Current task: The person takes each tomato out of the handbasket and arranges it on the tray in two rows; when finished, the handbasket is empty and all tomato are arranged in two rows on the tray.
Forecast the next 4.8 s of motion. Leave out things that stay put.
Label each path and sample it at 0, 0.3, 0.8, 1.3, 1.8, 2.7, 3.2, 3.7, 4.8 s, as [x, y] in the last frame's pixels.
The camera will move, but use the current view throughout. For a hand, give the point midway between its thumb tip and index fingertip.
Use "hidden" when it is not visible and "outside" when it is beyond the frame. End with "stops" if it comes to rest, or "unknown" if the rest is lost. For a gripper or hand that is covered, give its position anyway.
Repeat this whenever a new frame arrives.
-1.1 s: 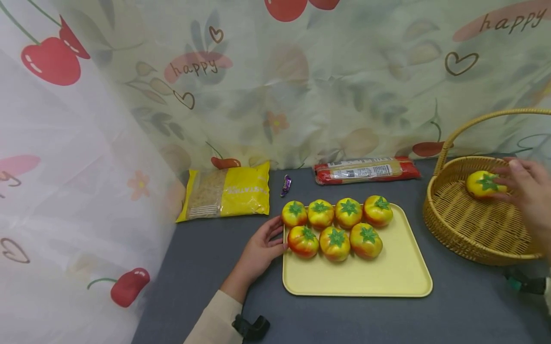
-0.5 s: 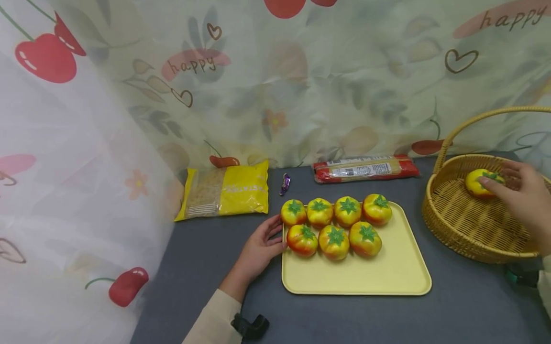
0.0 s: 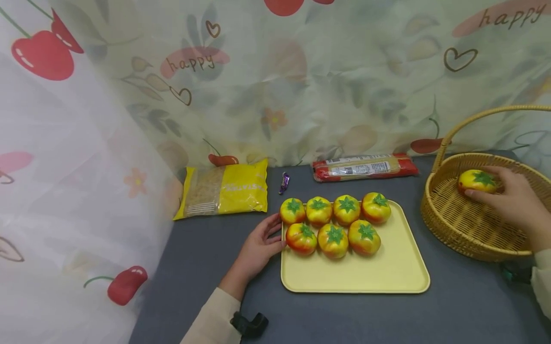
yellow-red tomato with green top: [477, 183] [467, 188] [463, 194] [467, 188] [459, 186] [422, 203] [408, 215] [400, 227] [397, 235]
right hand: [470, 177] [464, 183] [454, 189] [454, 183] [448, 182] [415, 202] [401, 213] [394, 224] [389, 232]

